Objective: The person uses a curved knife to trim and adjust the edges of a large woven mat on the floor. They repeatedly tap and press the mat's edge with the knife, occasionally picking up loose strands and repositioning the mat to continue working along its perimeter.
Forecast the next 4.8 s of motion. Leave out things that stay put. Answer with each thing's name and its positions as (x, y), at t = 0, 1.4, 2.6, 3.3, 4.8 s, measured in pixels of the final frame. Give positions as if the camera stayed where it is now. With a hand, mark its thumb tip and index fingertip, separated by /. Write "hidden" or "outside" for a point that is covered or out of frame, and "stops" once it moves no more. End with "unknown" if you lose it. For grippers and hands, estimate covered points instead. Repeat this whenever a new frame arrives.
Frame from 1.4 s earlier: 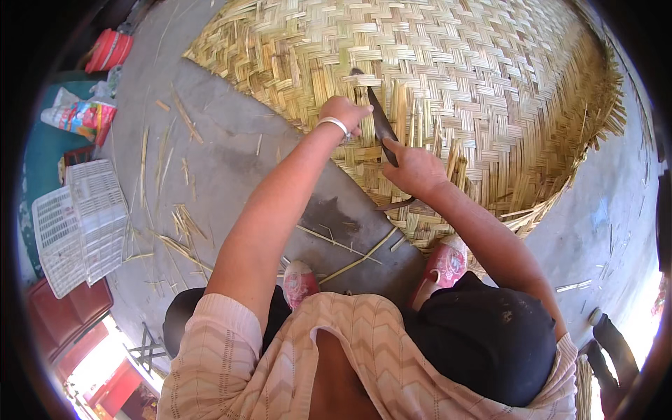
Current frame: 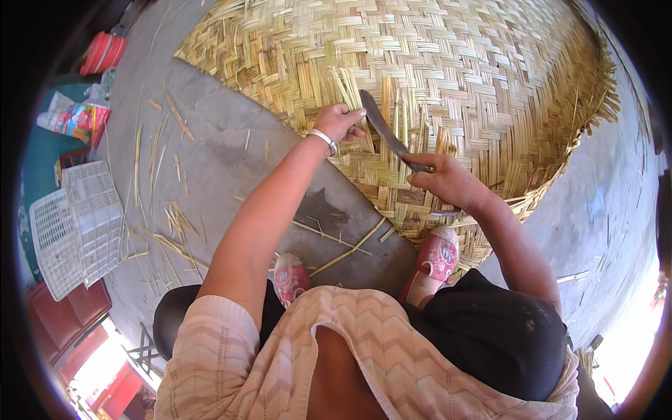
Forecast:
curved metal knife: (393, 142) (386, 133) (430, 139) (459, 136) (396, 159)
left hand: (365, 111)/(359, 117) (373, 110)/(365, 118) (363, 137)/(353, 131) (389, 112)/(377, 106) (372, 100)/(368, 113)
right hand: (413, 179)/(405, 158) (391, 170)/(391, 143) (444, 191)/(443, 158) (461, 178)/(463, 150) (403, 201)/(405, 179)

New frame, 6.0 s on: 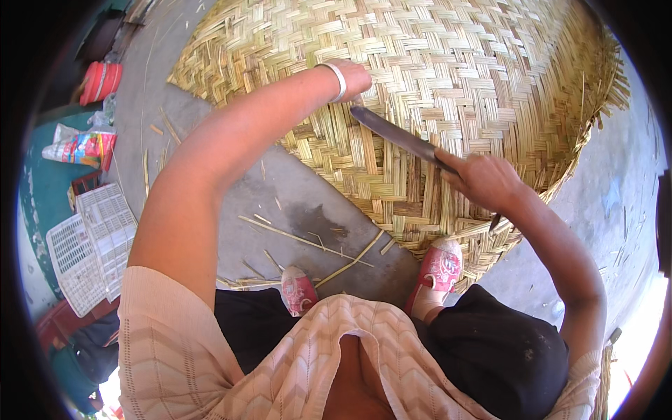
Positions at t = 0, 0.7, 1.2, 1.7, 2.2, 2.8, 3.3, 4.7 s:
curved metal knife: (412, 144) (405, 139) (410, 171) (403, 173) (399, 181) (390, 159) (401, 165) (416, 185)
left hand: (353, 99)/(350, 94) (394, 140)/(380, 148) (362, 127)/(358, 121) (368, 128)/(359, 140) (366, 122)/(359, 140) (371, 127)/(366, 139) (372, 142)/(353, 145) (388, 152)/(381, 157)
right hand: (451, 178)/(441, 153) (432, 165)/(426, 146) (433, 208)/(421, 186) (422, 209)/(419, 184) (412, 223)/(414, 201) (397, 193)/(396, 168) (414, 209)/(412, 185) (435, 230)/(428, 199)

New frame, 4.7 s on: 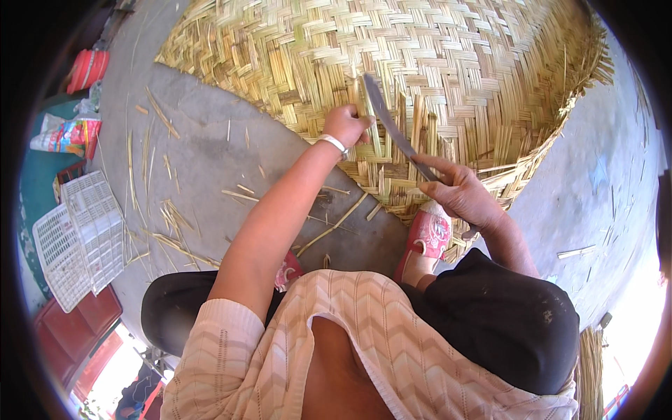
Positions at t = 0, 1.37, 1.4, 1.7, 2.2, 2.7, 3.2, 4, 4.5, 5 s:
curved metal knife: (402, 143) (392, 135) (391, 136) (400, 138) (442, 116) (486, 130) (437, 183) (422, 134) (421, 130) (427, 153)
left hand: (373, 119)/(365, 124) (372, 101)/(365, 113) (375, 103)/(365, 115) (377, 125)/(350, 125) (375, 100)/(366, 95) (405, 115)/(392, 118) (391, 91)/(373, 92) (374, 87)/(368, 87) (407, 167)/(395, 169) (391, 110)/(381, 104)
right hand: (423, 186)/(414, 158) (398, 173)/(398, 143) (398, 173)/(398, 144) (413, 186)/(413, 163) (456, 174)/(451, 138) (487, 176)/(488, 133) (479, 216)/(467, 187) (455, 168)/(444, 142) (449, 161)/(441, 137) (449, 205)/(444, 171)

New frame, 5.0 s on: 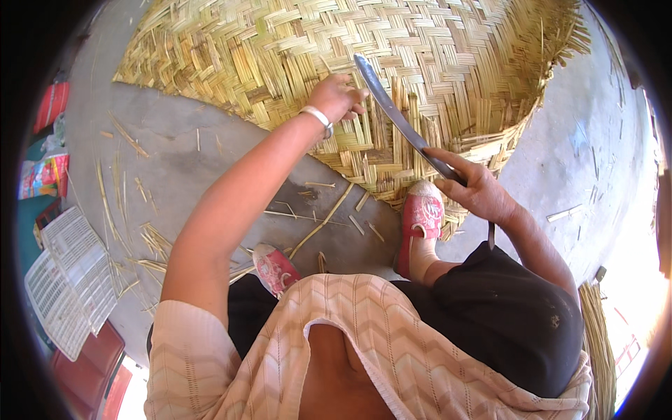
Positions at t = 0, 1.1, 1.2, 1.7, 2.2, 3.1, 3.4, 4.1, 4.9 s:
curved metal knife: (412, 135) (398, 158) (398, 157) (396, 144) (385, 134) (397, 141) (447, 181) (414, 150) (396, 142)
left hand: (367, 95)/(355, 90) (364, 105)/(365, 114) (361, 106)/(359, 117) (362, 99)/(359, 111) (364, 104)/(357, 116) (370, 112)/(335, 119) (358, 103)/(340, 111) (367, 116)/(362, 127) (369, 102)/(364, 111)
right hand: (441, 186)/(431, 152) (439, 199)/(419, 173) (436, 197)/(416, 174) (414, 186)/(410, 158) (394, 174)/(392, 142) (422, 189)/(419, 167) (498, 231)/(468, 196) (442, 197)/(425, 172) (410, 185)/(406, 157)

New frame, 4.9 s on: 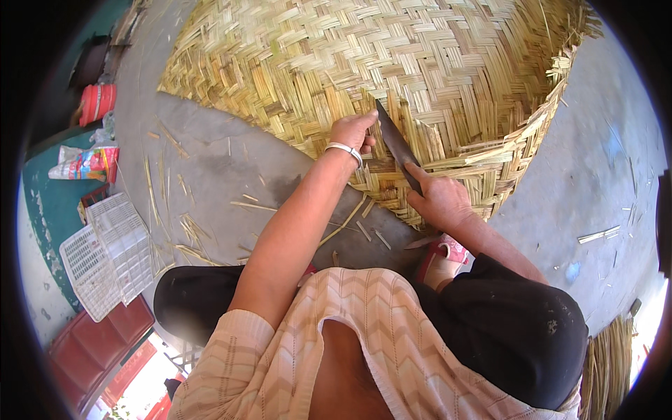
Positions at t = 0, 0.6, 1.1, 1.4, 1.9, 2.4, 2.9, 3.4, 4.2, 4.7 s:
curved metal knife: (400, 150) (401, 149) (447, 160) (446, 140) (468, 126) (467, 123) (444, 112) (448, 136) (440, 132) (437, 117)
left hand: (376, 112)/(374, 121) (384, 124)/(365, 134) (383, 112)/(367, 119) (400, 113)/(387, 102) (376, 77)/(428, 114) (409, 89)/(448, 154) (412, 119)/(440, 191) (386, 94)/(435, 142) (427, 133)/(434, 190) (375, 93)/(412, 109)
right hand: (413, 194)/(412, 166) (419, 198)/(415, 169) (482, 220)/(461, 181) (469, 207)/(465, 164) (474, 187)/(481, 152) (468, 176)/(476, 143) (456, 162)/(456, 128) (472, 188)/(474, 150) (454, 172)/(457, 130) (449, 160)/(458, 127)

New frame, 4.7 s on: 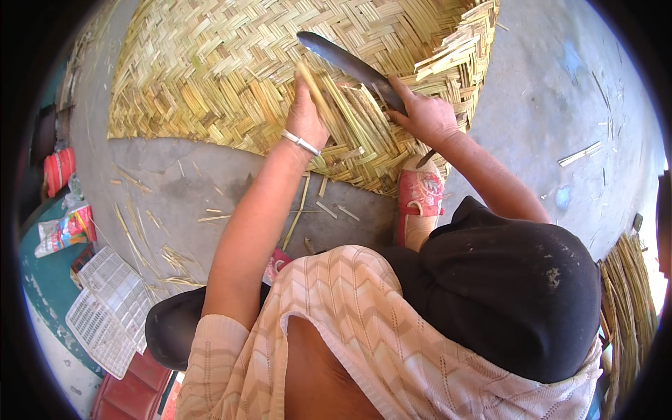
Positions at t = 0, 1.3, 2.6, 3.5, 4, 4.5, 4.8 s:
curved metal knife: (368, 76) (370, 129) (350, 120) (350, 117) (351, 118) (352, 119) (359, 118)
left hand: (294, 72)/(337, 75) (322, 107)/(323, 111) (333, 111)/(333, 116) (328, 114)/(310, 120) (329, 96)/(331, 108) (338, 99)/(330, 115) (343, 111)/(323, 122)
right hand: (392, 114)/(393, 79) (406, 167)/(397, 142) (372, 154)/(360, 122) (377, 151)/(363, 122) (378, 151)/(363, 122) (378, 151)/(363, 122) (393, 154)/(379, 128)

